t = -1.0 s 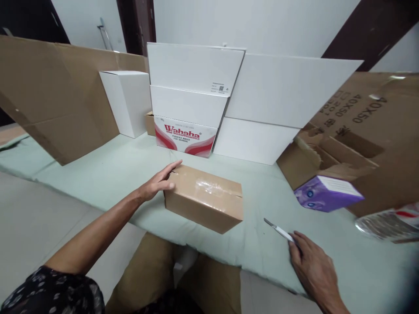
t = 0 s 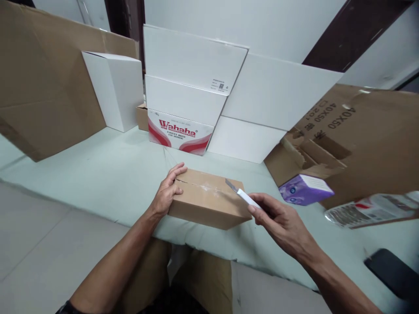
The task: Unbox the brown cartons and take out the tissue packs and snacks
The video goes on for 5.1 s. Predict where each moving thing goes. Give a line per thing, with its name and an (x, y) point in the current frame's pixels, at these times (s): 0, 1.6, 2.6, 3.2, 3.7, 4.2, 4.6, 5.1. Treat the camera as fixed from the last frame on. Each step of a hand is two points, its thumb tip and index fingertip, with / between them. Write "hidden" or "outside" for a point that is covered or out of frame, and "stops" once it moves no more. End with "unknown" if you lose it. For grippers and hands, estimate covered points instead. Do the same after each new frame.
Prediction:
small brown carton: (209, 199) (206, 197) (205, 210) (205, 210) (210, 211) (203, 208) (206, 205) (209, 206)
white utility knife: (245, 197) (281, 199) (288, 232) stops
left hand: (178, 191)/(187, 170) (176, 191)/(184, 176) (171, 204)/(172, 202) (172, 207)/(187, 202) (175, 210)/(190, 197) (178, 207)/(167, 180) (178, 209)/(169, 180) (182, 210)/(172, 179)
right hand: (248, 203)/(242, 200) (279, 193)/(283, 197) (247, 232)/(235, 228) (216, 229)/(213, 217) (247, 212)/(244, 208) (243, 210)/(242, 213) (232, 204)/(231, 208) (213, 195)/(215, 188)

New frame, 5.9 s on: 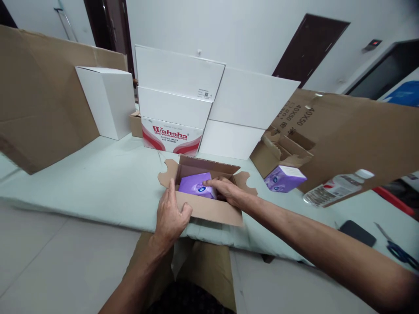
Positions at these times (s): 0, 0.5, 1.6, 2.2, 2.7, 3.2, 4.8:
small brown carton: (206, 196) (208, 198) (197, 176) (197, 176) (197, 176) (213, 184) (295, 173)
purple tissue pack: (198, 186) (213, 167) (232, 191) (224, 202) (172, 202) hidden (210, 226)
left hand: (183, 203)/(173, 177) (186, 194)/(175, 171) (219, 208)/(204, 181) (220, 235)/(197, 188) (163, 223)/(152, 172) unknown
right hand: (201, 181)/(207, 184) (233, 163)/(230, 167) (252, 214)/(260, 189) (248, 228)/(254, 193) (264, 218)/(264, 205) (238, 204)/(231, 203) (300, 181)/(297, 184)

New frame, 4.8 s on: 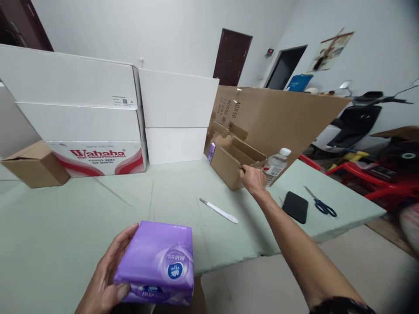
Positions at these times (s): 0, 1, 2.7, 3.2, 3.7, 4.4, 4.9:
small brown carton: (234, 163) (222, 149) (215, 146) stops
small brown carton: (38, 165) (38, 165) (38, 165) (38, 165) (6, 188) (146, 218) (156, 217)
white utility knife: (220, 211) (220, 211) (220, 211) (220, 211) (220, 211) (215, 206) (210, 205)
purple tissue pack: (158, 260) (162, 249) (225, 164) stops
left hand: (130, 279)/(136, 227) (143, 253)/(139, 218) (156, 250)/(158, 238) (46, 198)/outside outside (102, 234)/(102, 192) (111, 224)/(125, 194)
right hand: (241, 170)/(240, 172) (219, 163)/(226, 148) (220, 182)/(222, 181) unknown

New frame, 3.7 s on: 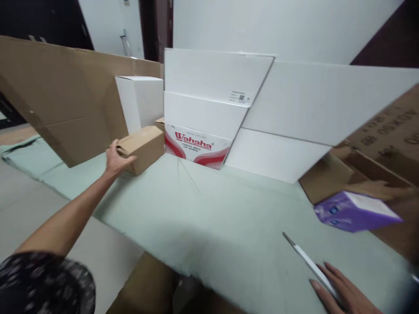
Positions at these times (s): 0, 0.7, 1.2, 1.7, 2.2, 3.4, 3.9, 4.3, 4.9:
small brown carton: (141, 149) (228, 227) (236, 233) (230, 232) (228, 233) (234, 235) (234, 251) (237, 256) (237, 239)
white utility knife: (309, 263) (307, 263) (300, 257) (262, 236) (242, 218) (306, 259) (328, 286) (328, 286) hidden
left hand: (135, 157)/(117, 140) (194, 219)/(193, 179) (199, 214)/(210, 190) (198, 215)/(210, 196) (198, 215)/(208, 197) (195, 222)/(191, 201) (187, 239)/(192, 227) (201, 235)/(209, 230) (197, 234)/(200, 199)
right hand: (313, 278)/(311, 262) (313, 281)/(312, 266) (311, 267)/(302, 260) (270, 244)/(256, 233) (261, 225)/(259, 231) (314, 266)/(308, 255) (303, 305)/(288, 307) outside/(282, 306) (249, 238)/(256, 211)

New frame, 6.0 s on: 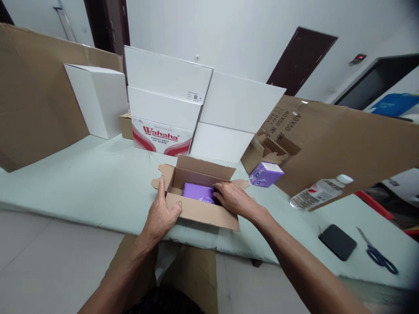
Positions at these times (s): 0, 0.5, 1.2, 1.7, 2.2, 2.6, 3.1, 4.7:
small brown carton: (202, 199) (204, 199) (205, 200) (204, 204) (208, 204) (199, 194) (185, 176) (185, 176)
purple tissue pack: (198, 194) (196, 192) (192, 191) (194, 187) (197, 181) (225, 170) (226, 190) (217, 201)
left hand: (178, 201)/(160, 177) (179, 203)/(165, 177) (180, 202)/(167, 176) (176, 201)/(167, 176) (177, 196)/(167, 173) (178, 185)/(168, 168) (188, 203)/(174, 171) unknown
right hand: (216, 193)/(214, 195) (209, 192)/(210, 189) (196, 191)/(206, 196) (204, 181)/(202, 185) (209, 176)/(209, 172) (243, 165)/(238, 168) (247, 185)/(234, 190) (229, 225)/(228, 212)

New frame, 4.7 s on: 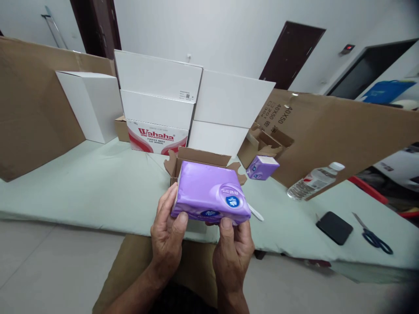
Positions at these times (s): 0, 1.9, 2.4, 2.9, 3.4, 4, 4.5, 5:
small brown carton: (202, 162) (202, 162) (205, 174) (308, 188) (298, 191) (283, 175) (273, 160) (268, 155)
purple tissue pack: (210, 193) (160, 203) (159, 209) (178, 210) (193, 215) (204, 217) (203, 211) (206, 213)
right hand: (225, 215)/(224, 204) (248, 202)/(250, 191) (225, 192)/(222, 196) (317, 212)/(317, 222) (301, 209)/(302, 213) (284, 190)/(284, 193) (275, 167)/(274, 173) (272, 162)/(270, 167)

